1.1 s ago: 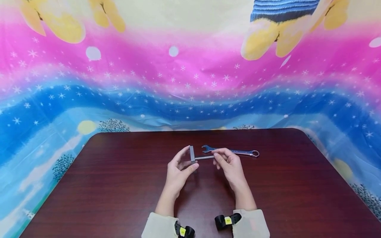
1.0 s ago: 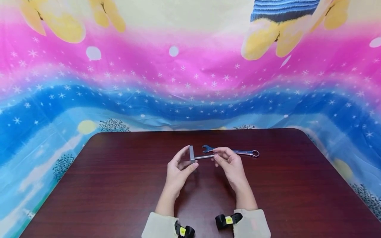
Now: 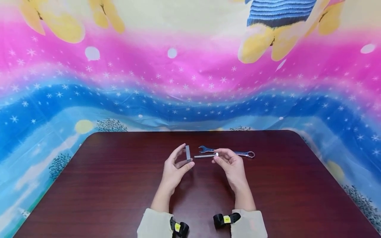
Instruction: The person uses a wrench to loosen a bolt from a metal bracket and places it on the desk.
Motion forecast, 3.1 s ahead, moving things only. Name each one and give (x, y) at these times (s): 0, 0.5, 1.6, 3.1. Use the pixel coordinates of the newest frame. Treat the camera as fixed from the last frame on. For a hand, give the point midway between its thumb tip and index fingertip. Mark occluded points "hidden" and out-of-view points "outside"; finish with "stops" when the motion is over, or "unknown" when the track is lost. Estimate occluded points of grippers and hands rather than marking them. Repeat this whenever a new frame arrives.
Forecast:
gray metal bracket plate with holes: (188, 153) (185, 152) (178, 150) (181, 152)
long silver bolt: (207, 156) (207, 153) (197, 154) (195, 159)
right hand: (216, 155) (217, 151) (205, 150) (202, 158)

